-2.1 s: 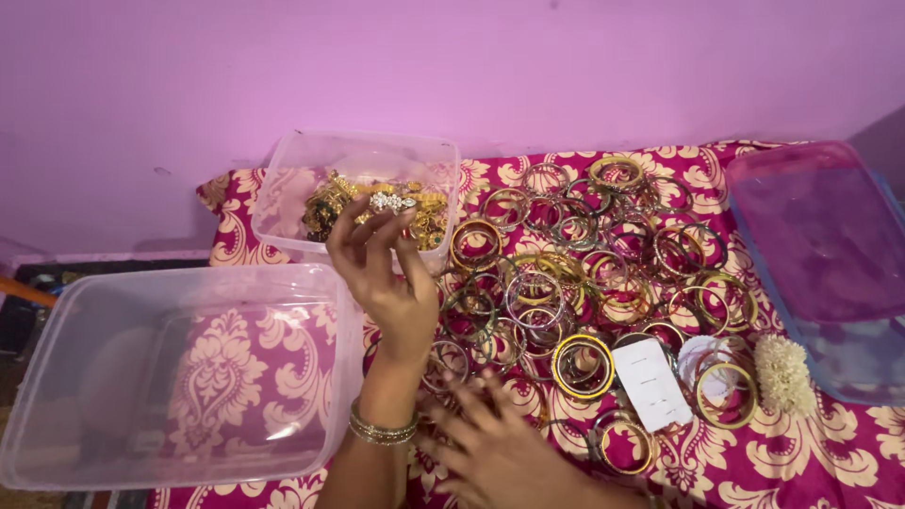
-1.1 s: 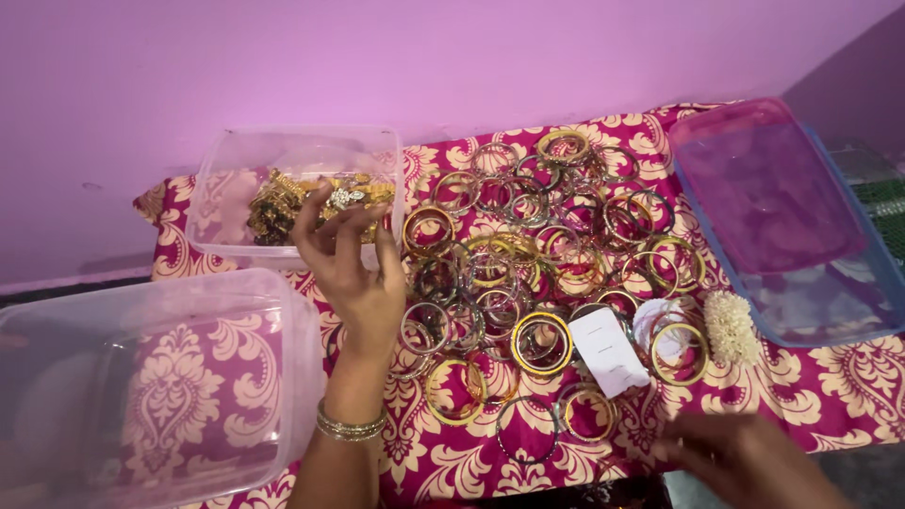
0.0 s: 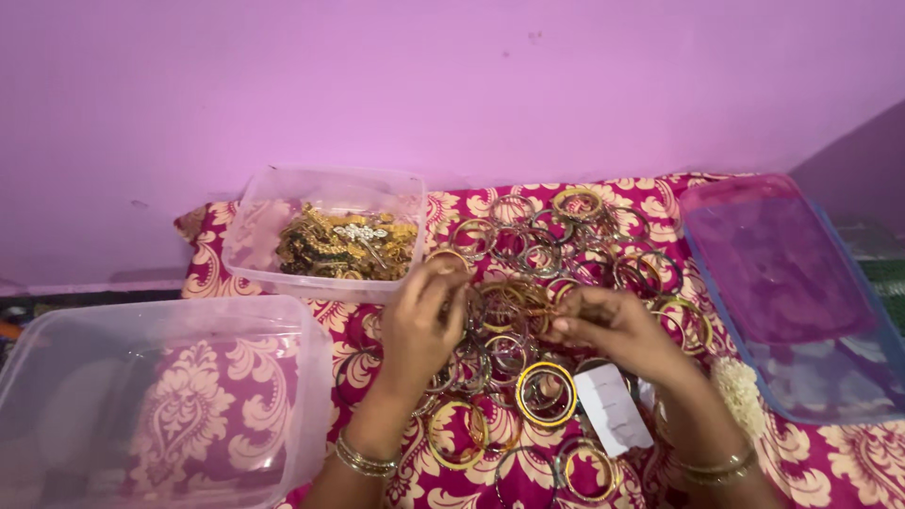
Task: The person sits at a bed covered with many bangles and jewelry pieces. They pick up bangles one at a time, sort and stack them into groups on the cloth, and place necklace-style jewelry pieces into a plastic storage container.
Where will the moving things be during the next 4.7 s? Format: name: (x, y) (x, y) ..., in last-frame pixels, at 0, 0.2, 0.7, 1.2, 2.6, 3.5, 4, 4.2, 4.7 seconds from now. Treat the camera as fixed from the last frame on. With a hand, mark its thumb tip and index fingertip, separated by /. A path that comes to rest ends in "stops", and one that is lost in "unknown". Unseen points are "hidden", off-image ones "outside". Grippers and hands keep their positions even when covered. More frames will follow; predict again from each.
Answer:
bunch of thin orange-gold bangles: (526, 304) (514, 300) (502, 320) (513, 303) (515, 299) (534, 317) (530, 298) (524, 299) (514, 304)
left hand: (466, 287)/(463, 278) (488, 307)/(488, 296) (482, 307)/(499, 302) (510, 330)/(519, 318) (495, 330)/(526, 273) (546, 383)/(550, 308) (552, 386)/(535, 298) (552, 380)/(531, 298) (534, 341)/(537, 320)
right hand: (562, 324)/(557, 326) (541, 320)/(538, 315) (524, 355)/(527, 344) (540, 340)/(542, 320) (595, 327)/(599, 318) (585, 290)/(584, 298) (547, 314)/(552, 283) (548, 318)/(547, 282) (547, 324)/(541, 298)

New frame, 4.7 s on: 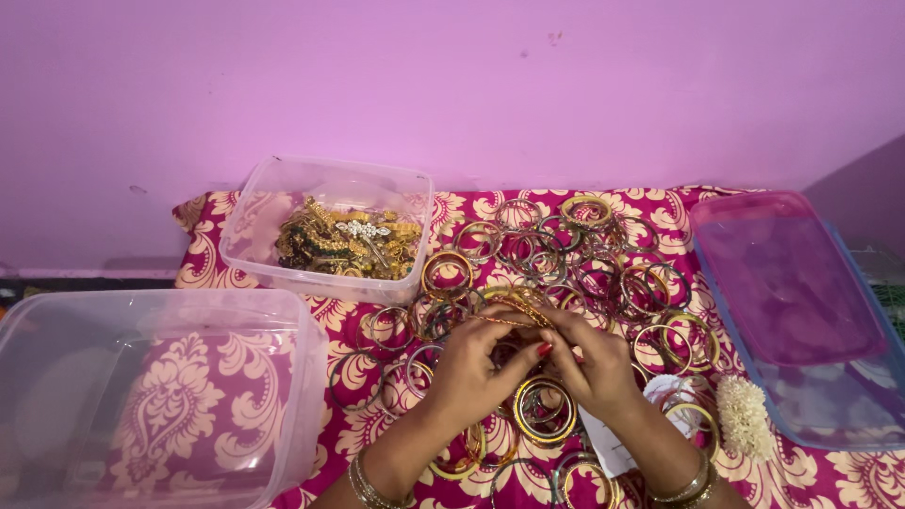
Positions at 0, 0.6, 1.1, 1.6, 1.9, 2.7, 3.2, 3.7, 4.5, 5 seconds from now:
bunch of thin orange-gold bangles: (518, 311) (507, 307) (475, 292) (484, 301) (498, 308) (500, 318) (495, 318) (483, 318) stops
left hand: (537, 350)/(541, 329) (516, 327)/(520, 310) (494, 308)/(504, 298) (500, 315)/(510, 285) (480, 310)/(521, 292) (535, 353)/(540, 304) (534, 363)/(515, 284) (514, 356)/(503, 287) (528, 353)/(517, 290) (520, 361)/(505, 294)
right hand: (550, 333)/(546, 307) (543, 331)/(545, 325) (564, 309)/(567, 299) (559, 312)/(568, 305) (563, 312)/(562, 303) (529, 356)/(534, 337) (572, 301)/(576, 291) (532, 321)/(528, 278) (572, 332)/(566, 308) (563, 324)/(570, 303)

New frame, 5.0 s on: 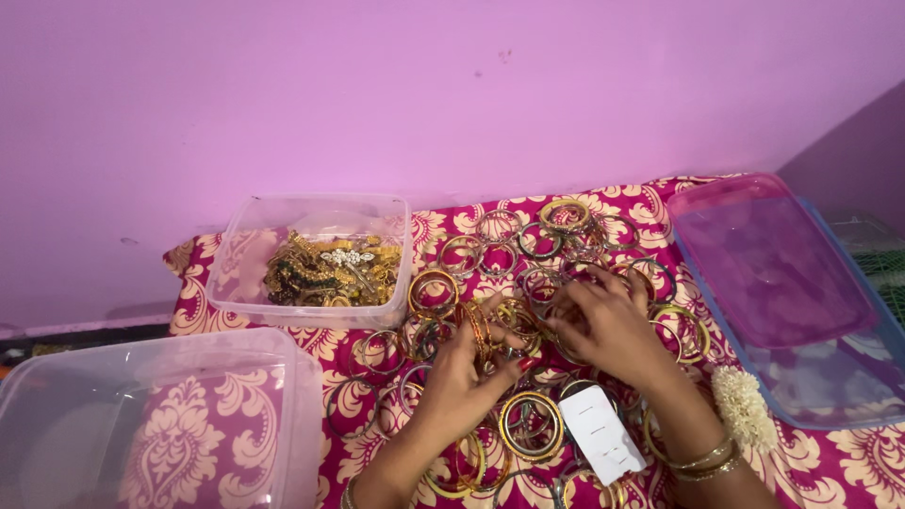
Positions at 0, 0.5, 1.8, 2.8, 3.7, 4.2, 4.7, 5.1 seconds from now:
bunch of thin orange-gold bangles: (478, 331) (475, 329) (487, 335) (488, 330) (491, 337) (512, 327) (471, 302) (436, 286)
left hand: (515, 370)/(494, 304) (522, 372)/(508, 295) (519, 396)/(525, 306) (513, 361)/(532, 332) (517, 372)/(524, 327) (513, 361)/(514, 328) (484, 332)/(482, 292) (448, 315)/(445, 281)
right hand: (556, 327)/(561, 305) (551, 340)/(551, 319) (523, 352)/(531, 342) (510, 369)/(515, 348) (508, 372)/(515, 357) (518, 361)/(526, 338) (521, 340)/(522, 316) (496, 392)/(494, 373)

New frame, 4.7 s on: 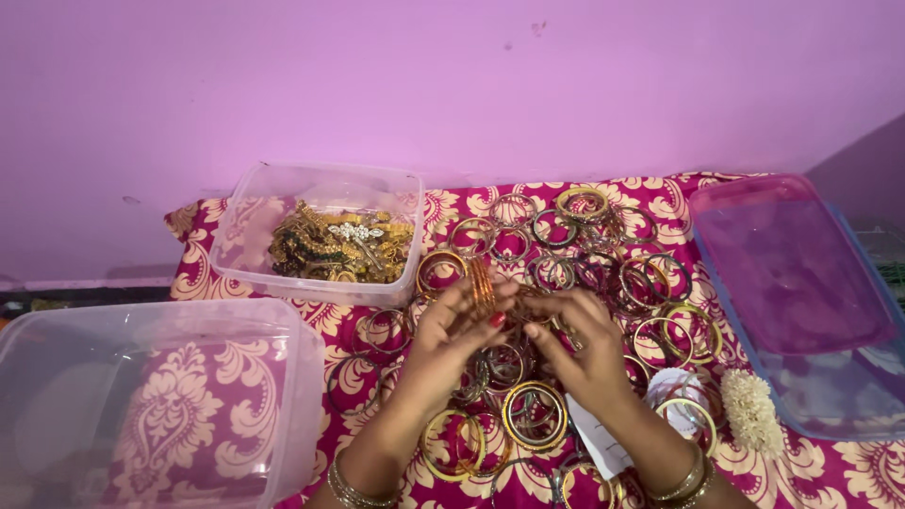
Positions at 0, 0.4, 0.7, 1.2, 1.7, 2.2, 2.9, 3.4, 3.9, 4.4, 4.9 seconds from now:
bunch of thin orange-gold bangles: (481, 286) (446, 266) (415, 253) (397, 244) (387, 243) (399, 248) (415, 253) (418, 257) (438, 264) (462, 286) (462, 283)
yellow and dark bangle set: (534, 414) (534, 414) (534, 414) (537, 415) (538, 398) (549, 368) hidden hidden (572, 364) stops
stone-studded gold bangles: (443, 274) (443, 274) (443, 274) (443, 274) (443, 274) (443, 274) (443, 274) (456, 272) (510, 279) (506, 296) (530, 280)
left hand: (492, 317)/(493, 276) (457, 297)/(456, 262) (432, 284)/(428, 247) (421, 275)/(413, 248) (405, 276)/(396, 246) (421, 281)/(410, 254) (430, 282)/(418, 248) (432, 283)/(425, 250) (456, 288)/(451, 254) (483, 315)/(464, 265) (478, 310)/(466, 270)
right hand: (529, 328)/(532, 304) (499, 378)/(498, 359) (496, 422)/(497, 379) (526, 439)/(502, 397) (531, 385)/(520, 367) (540, 348)/(530, 335) (482, 298)/(467, 279) (462, 277)/(457, 266) (517, 306)/(527, 304) (515, 323)/(521, 327) (528, 308)/(535, 312)

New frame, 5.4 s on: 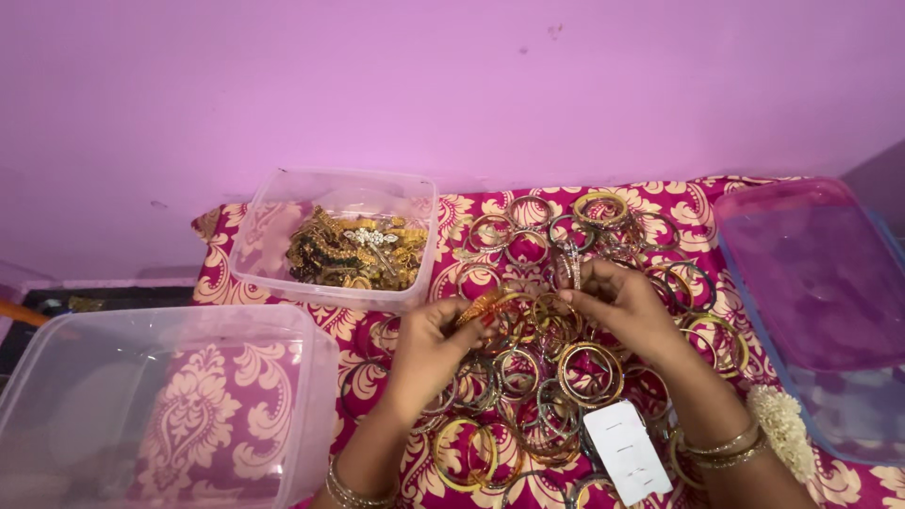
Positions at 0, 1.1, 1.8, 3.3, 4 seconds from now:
bunch of thin orange-gold bangles: (485, 307) (433, 283) (441, 276) (442, 283) (461, 292)
stone-studded gold bangles: (567, 269) (572, 285) hidden (577, 298) (577, 298)
left hand: (481, 321)/(489, 311) (452, 300)/(464, 284) (471, 292)/(477, 277) (470, 296)/(477, 279) (483, 309)/(491, 299)
right hand: (566, 296)/(573, 299) (567, 310)/(584, 292) (510, 265)/(514, 262) (495, 327)/(494, 318) (549, 319)/(558, 318)

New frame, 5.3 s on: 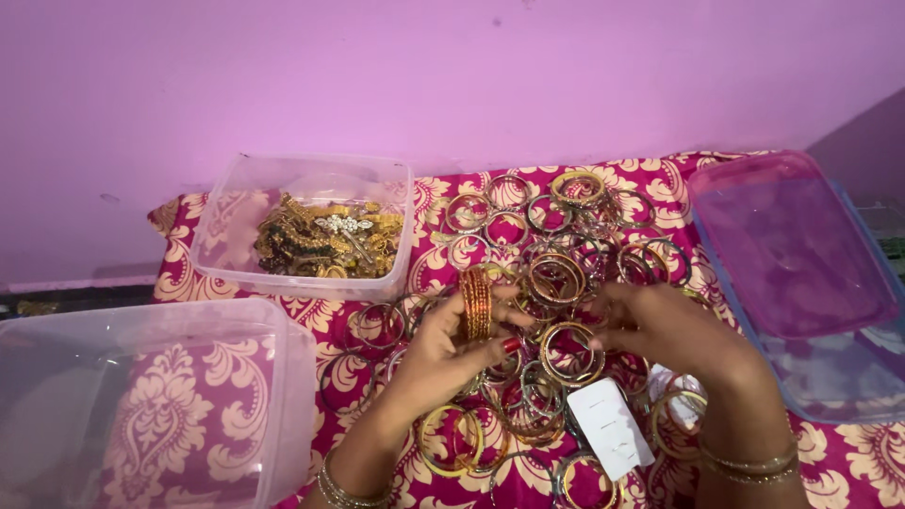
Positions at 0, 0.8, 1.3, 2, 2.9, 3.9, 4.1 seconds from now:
bunch of thin orange-gold bangles: (475, 303) (470, 299) (462, 294) (465, 290) (460, 288) (479, 302) (459, 285)
thin orange-gold bangle: hidden hidden hidden hidden (531, 314) (512, 285) (504, 282)
left hand: (503, 349)/(510, 292) (508, 348)/(498, 270) (499, 344)/(490, 271) (504, 337)/(490, 261) (503, 329)/(487, 259) (504, 347)/(511, 278) (472, 320)/(492, 259)
right hand: (590, 342)/(593, 308) (584, 397)/(580, 356) (566, 388)/(573, 358) (517, 375)/(506, 354) (534, 334)/(545, 327) (524, 320)/(539, 310) (524, 316)/(539, 315)

